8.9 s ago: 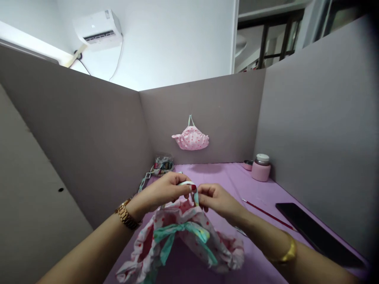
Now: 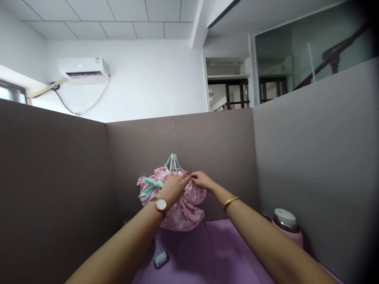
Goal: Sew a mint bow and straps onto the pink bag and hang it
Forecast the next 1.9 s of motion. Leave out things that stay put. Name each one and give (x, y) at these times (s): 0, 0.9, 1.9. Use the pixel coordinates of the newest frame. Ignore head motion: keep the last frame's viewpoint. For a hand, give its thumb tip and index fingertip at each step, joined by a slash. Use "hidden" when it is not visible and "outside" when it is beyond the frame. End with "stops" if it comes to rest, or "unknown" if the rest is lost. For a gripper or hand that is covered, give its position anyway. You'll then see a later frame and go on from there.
pink dotted bag with mint bow: (169, 201) (172, 211) (173, 204)
plain pink dotted pouch with mint straps: (195, 192) (191, 202) (195, 190)
left hand: (183, 186)/(187, 181) (177, 188)/(180, 192) (173, 182)/(171, 180)
right hand: (186, 177)/(186, 177) (174, 175)/(174, 173) (217, 157)/(222, 149)

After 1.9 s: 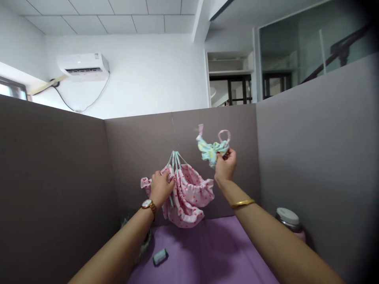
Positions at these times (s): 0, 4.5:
pink dotted bag with mint bow: (173, 202) (187, 201)
left hand: (173, 180)/(171, 177) (165, 173)/(166, 182)
right hand: (218, 154)/(223, 146) (202, 177)/(196, 189)

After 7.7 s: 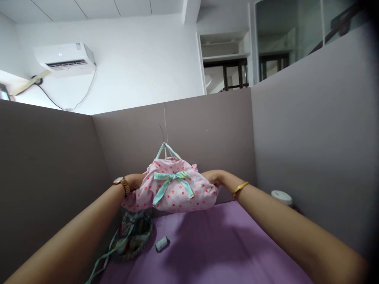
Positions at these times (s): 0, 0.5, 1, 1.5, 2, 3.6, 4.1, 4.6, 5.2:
right hand: (195, 193)/(189, 191) (194, 184)/(191, 186) (200, 178)/(200, 184) (191, 163)/(183, 171) (183, 164)/(180, 166) (201, 172)/(201, 177) (194, 171)/(194, 178) (196, 174)/(196, 175) (195, 170)/(195, 170)

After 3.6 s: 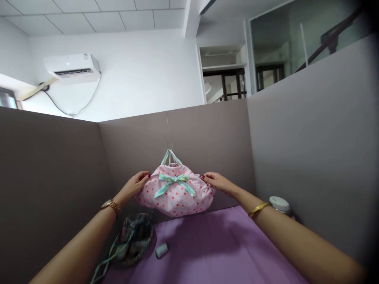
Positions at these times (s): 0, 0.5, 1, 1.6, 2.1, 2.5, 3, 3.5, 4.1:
pink dotted bag with mint bow: (176, 192) (174, 193) (173, 193) (175, 197) (166, 202) (164, 204) (162, 197) (164, 195) (160, 191)
plain pink dotted pouch with mint straps: hidden hidden hidden (198, 180) (194, 192) (188, 188) (203, 173) (202, 176) (194, 179)
left hand: (150, 177)/(151, 175) (152, 179)/(153, 180) (161, 206)/(146, 199) (178, 174)/(169, 179) (171, 177)/(161, 182) (166, 177)/(156, 182) (167, 176)/(160, 179) (165, 179)/(160, 181) (166, 179)/(166, 176)
right hand: (201, 178)/(201, 182) (194, 176)/(194, 184) (196, 179)/(196, 181) (196, 175)/(196, 175) (179, 189)/(178, 184) (182, 185)/(184, 185) (205, 156)/(206, 156) (206, 158)/(206, 159) (192, 185)/(189, 189)

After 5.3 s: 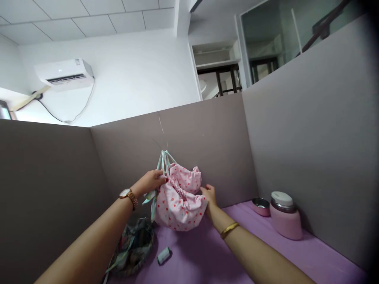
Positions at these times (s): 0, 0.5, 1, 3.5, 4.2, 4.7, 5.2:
pink dotted bag with mint bow: (178, 207) (175, 197) (171, 196) (174, 204) (173, 199) stops
left hand: (169, 180)/(166, 183) (153, 176)/(152, 173) (152, 183)/(157, 180) (164, 174)/(166, 171) (153, 166)/(157, 168) (152, 178)/(155, 187) (146, 181)/(155, 188)
right hand: (194, 183)/(193, 180) (186, 189)/(188, 191) (181, 183)/(178, 183) (175, 187)/(174, 191) (180, 169)/(179, 172) (171, 179)/(175, 188) unknown

